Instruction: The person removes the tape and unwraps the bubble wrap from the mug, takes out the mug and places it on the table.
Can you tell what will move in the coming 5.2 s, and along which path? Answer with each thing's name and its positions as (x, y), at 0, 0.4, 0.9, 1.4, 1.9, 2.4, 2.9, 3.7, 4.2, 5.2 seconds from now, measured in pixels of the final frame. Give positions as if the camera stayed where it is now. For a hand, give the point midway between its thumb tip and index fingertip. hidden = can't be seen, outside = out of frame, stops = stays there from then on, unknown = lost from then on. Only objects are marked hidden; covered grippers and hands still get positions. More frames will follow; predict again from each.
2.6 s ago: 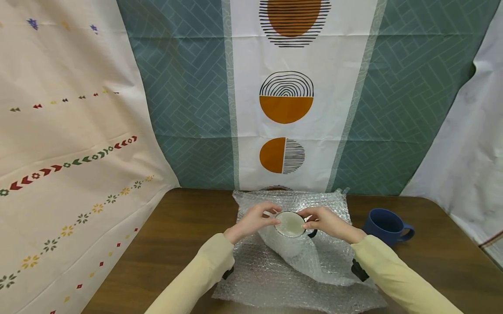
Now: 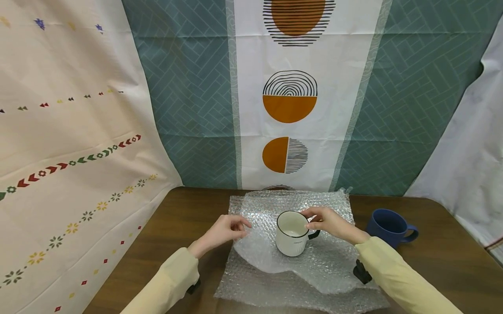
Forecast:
white enamel mug with black rim: (292, 233) (292, 233) (292, 233) (291, 233) (292, 233) (292, 234) (292, 234) (293, 235) (309, 235) (356, 249)
left hand: (247, 232) (244, 249) (240, 265) (238, 258) (238, 261) stops
right hand: (300, 221) (301, 221) (301, 221) (301, 221) (307, 220) (310, 225) (310, 227) (313, 229) (330, 229) (383, 244)

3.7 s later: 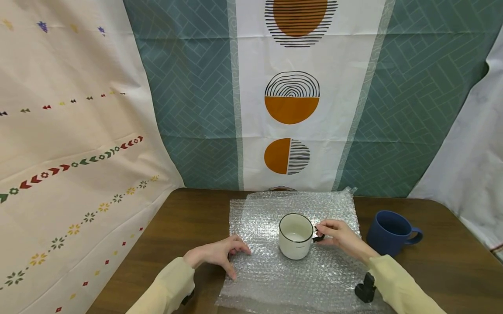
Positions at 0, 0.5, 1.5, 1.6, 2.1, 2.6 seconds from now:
white enamel mug with black rim: (296, 236) (312, 237) (360, 252) (365, 253) (391, 261) (409, 266)
right hand: (316, 231) (333, 231) (387, 246) (391, 247) (417, 252) (434, 257)

